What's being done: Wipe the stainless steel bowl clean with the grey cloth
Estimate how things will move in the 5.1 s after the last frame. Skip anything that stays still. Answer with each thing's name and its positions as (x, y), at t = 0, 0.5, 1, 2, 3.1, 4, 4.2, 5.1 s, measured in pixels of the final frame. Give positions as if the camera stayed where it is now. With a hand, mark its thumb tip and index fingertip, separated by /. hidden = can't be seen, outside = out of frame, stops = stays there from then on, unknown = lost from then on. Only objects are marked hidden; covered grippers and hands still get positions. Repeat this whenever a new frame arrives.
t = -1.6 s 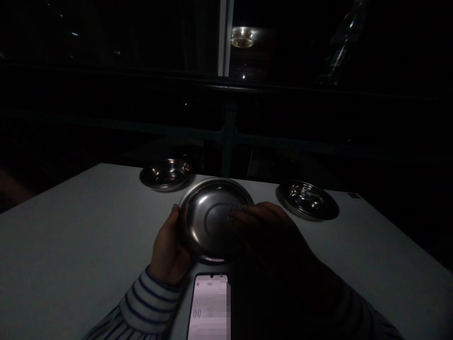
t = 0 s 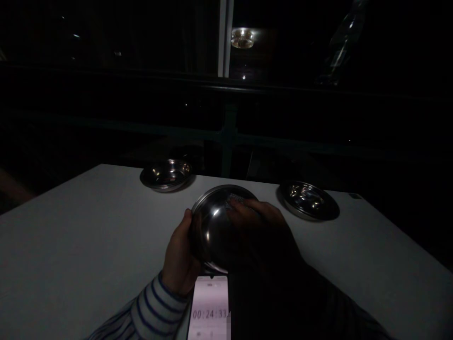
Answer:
stainless steel bowl: (226, 229) (226, 227) (222, 222) (227, 224) (221, 215) (228, 224) (222, 220) (228, 230)
grey cloth: (236, 203) (234, 207) (223, 233) (228, 220) (225, 232) (230, 214) (236, 208) (233, 196)
left hand: (195, 211)/(210, 210) (195, 211)/(208, 207) (189, 211)/(200, 207) (192, 211)/(204, 207) (185, 208)/(196, 199) (192, 211)/(205, 206) (187, 209)/(199, 202) (200, 213)/(214, 209)
right hand: (230, 236)/(224, 215) (230, 236)/(223, 218) (218, 258)/(208, 242) (224, 245)/(212, 232) (217, 266)/(211, 245) (233, 239)/(220, 222) (244, 231)/(231, 217) (228, 231)/(222, 207)

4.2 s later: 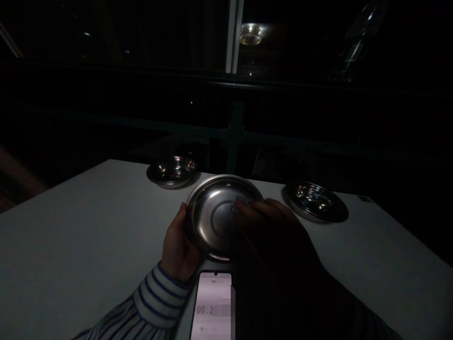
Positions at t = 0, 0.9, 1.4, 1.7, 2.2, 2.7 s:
stainless steel bowl: (226, 217) (232, 227) (230, 226) (226, 223) (230, 226) (230, 219)
grey cloth: (241, 205) (238, 193) (248, 189) (213, 217) (239, 195) (223, 218)
left hand: (191, 205)/(203, 198) (204, 209)/(218, 205) (202, 209)/(215, 207) (196, 210)/(209, 205) (203, 209)/(218, 205) (194, 204)/(209, 216)
right hand: (248, 228)/(235, 214) (232, 228)/(227, 204) (239, 224)/(240, 193) (218, 253)/(211, 221) (236, 227)/(229, 204) (210, 261)/(198, 234)

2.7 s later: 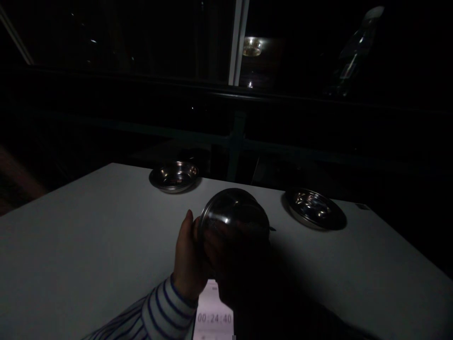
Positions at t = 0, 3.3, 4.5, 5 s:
stainless steel bowl: (234, 227) (242, 229) (239, 240) (232, 227)
grey cloth: (226, 225) (215, 227) (245, 200) (261, 192)
left hand: (199, 211)/(213, 223) (201, 219)/(214, 241) (216, 219)/(228, 231) (198, 213)/(209, 206)
right hand: (213, 268)/(203, 241) (220, 259)/(211, 233) (252, 219)/(240, 204) (271, 201)/(256, 187)

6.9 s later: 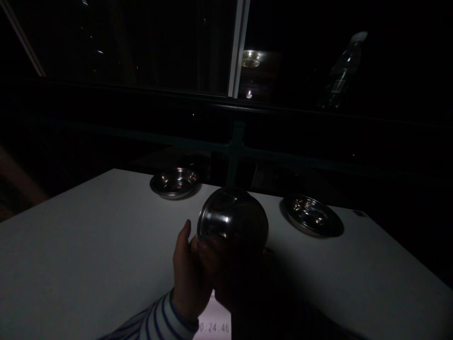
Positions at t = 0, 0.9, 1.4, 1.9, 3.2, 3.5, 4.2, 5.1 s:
stainless steel bowl: (233, 228) (232, 239) (230, 237) (232, 234) (230, 232) (231, 233) (234, 235) (239, 234)
grey cloth: hidden (254, 206) (229, 220) (217, 232) (259, 206) (220, 230) stops
left hand: (201, 230)/(203, 232) (207, 227)/(212, 223) (202, 222)/(215, 223) (201, 222)/(211, 220) (204, 221)/(210, 215) (202, 224)/(210, 219) (205, 223)/(215, 219) (205, 223)/(215, 241)

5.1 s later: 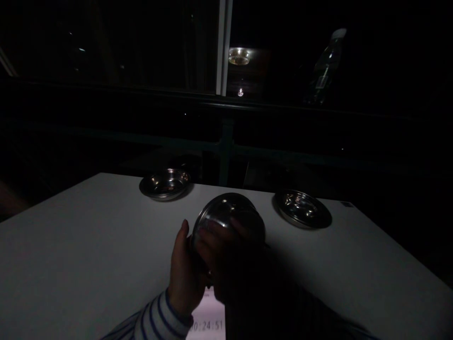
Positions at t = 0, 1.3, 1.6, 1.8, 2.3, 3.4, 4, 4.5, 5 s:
stainless steel bowl: (228, 232) (220, 230) (226, 230) (230, 231) (224, 238) (219, 228) (226, 233) (223, 234) (219, 229)
grey cloth: (210, 228) hidden (197, 238) (201, 227) (239, 202) (206, 235) (206, 224) (232, 206) (243, 202)
left hand: (194, 223)/(203, 240) (193, 224)/(205, 223) (193, 223)/(205, 233) (194, 222)/(211, 227) (199, 221)/(215, 229) (190, 223)/(203, 215) (190, 226)/(206, 235) (196, 223)/(209, 226) (191, 221)/(201, 217)

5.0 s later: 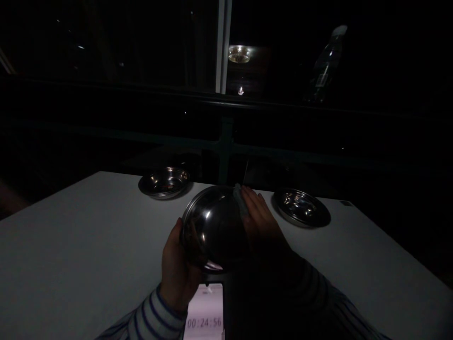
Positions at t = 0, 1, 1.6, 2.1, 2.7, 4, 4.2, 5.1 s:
stainless steel bowl: (217, 228) (218, 226) (216, 224) (217, 229) (218, 233) (226, 231) (226, 238) (216, 224)
grey cloth: (241, 200) (267, 202) (265, 201) (244, 202) (230, 207) (203, 230) (221, 212) (236, 200)
left hand: (188, 219)/(199, 216) (190, 219)/(198, 211) (187, 219)/(195, 210) (188, 218)/(199, 211) (194, 221)/(203, 218) (196, 222)/(211, 230) (198, 222)/(213, 239) (189, 219)/(201, 210)
right hand: (239, 218)/(233, 194) (276, 197)/(263, 188) (273, 200)/(262, 189) (252, 213)/(243, 193) (222, 238)/(218, 213) (201, 272)/(190, 246) (226, 236)/(217, 217) unknown

